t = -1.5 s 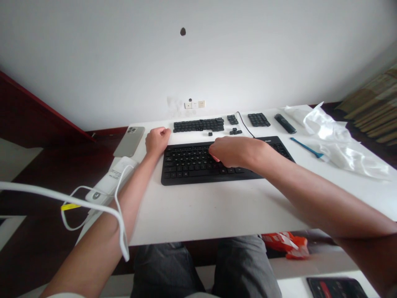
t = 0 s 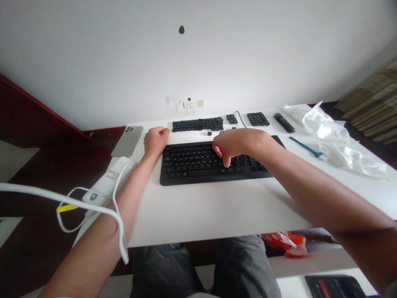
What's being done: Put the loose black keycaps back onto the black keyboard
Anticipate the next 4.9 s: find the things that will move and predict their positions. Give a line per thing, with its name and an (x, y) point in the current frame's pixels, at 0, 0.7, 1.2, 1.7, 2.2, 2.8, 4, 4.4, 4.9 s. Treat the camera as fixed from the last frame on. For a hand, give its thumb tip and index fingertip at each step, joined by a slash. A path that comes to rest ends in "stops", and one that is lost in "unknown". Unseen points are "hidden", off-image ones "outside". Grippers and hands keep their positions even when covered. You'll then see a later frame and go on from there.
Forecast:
small black keycap: (209, 132) (209, 132) (209, 132) (209, 132) (212, 136) (228, 154) (229, 160) stops
right hand: (228, 167)/(223, 160) (227, 166)/(226, 158) (229, 166)/(228, 157) (216, 125)/(211, 131) (215, 135)/(211, 138) (234, 157)/(226, 158) (236, 162)/(228, 163) (237, 161)/(230, 165) (238, 160)/(232, 166)

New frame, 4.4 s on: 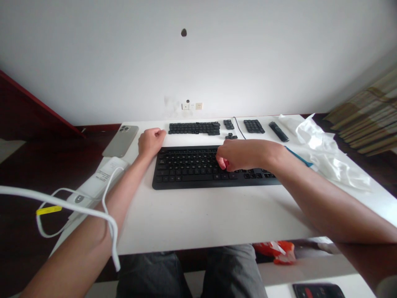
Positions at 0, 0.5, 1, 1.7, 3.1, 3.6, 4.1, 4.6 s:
left hand: (163, 132)/(160, 141) (164, 132)/(160, 140) (164, 132)/(160, 141) (163, 131)/(160, 141) (178, 179)/(183, 168) (192, 190)/(198, 171) (183, 192)/(189, 176) (182, 191)/(189, 178)
right hand: (232, 168)/(224, 171) (233, 167)/(227, 172) (228, 168)/(220, 159) (229, 170)/(223, 165) (274, 174)/(283, 164) (270, 174)/(271, 164) (275, 168)/(272, 160) (219, 132)/(213, 131)

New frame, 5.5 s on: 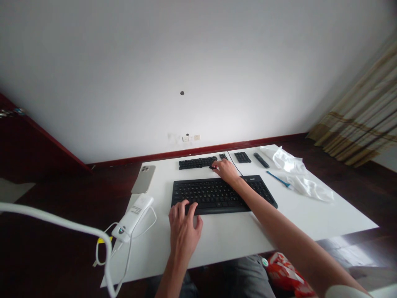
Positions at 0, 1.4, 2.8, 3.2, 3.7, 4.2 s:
small black keycap: (213, 167) (235, 196) (236, 196) (236, 196) (236, 195) hidden
left hand: (195, 215)/(197, 204) (194, 215)/(195, 204) (242, 220)/(237, 199) stops
right hand: (214, 169)/(213, 167) (239, 197)/(234, 197) (243, 206)/(233, 198) (242, 205)/(235, 199) (243, 204)/(236, 195) (243, 204)/(239, 189)

